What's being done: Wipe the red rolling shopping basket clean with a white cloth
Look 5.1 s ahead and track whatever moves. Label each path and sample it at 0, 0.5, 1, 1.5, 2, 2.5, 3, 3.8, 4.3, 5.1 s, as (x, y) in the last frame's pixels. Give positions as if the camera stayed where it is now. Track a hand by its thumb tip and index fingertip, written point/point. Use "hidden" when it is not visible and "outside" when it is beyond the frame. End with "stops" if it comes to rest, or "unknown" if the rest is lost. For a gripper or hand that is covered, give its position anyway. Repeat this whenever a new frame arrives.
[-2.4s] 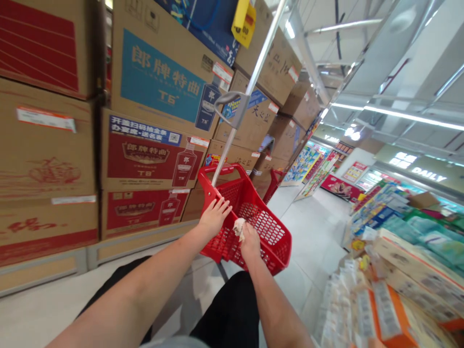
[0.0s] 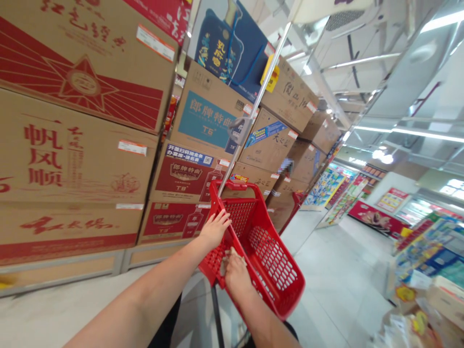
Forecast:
white cleaning cloth: (225, 261) (225, 255) (224, 256) (223, 256) (227, 265) (226, 266) (225, 266) (230, 277) (228, 265) (225, 274)
left hand: (219, 231)/(231, 222) (219, 232)/(232, 222) (218, 232)/(236, 223) (218, 230)/(233, 224) (218, 230)/(235, 223) (222, 240)/(240, 233) (222, 240)/(239, 233) (223, 237)/(240, 232) (221, 239)/(239, 232) (219, 241)/(238, 233)

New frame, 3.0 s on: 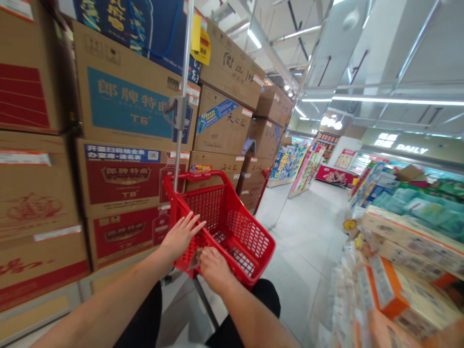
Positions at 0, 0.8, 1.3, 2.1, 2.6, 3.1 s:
white cleaning cloth: (196, 258) (204, 266) (199, 257) (199, 265) (197, 274) (204, 278)
right hand: (201, 268)/(200, 261) (202, 269)/(206, 270) (202, 267)/(204, 265) (204, 271)/(201, 266) (206, 276)/(201, 270) (206, 280)/(202, 275)

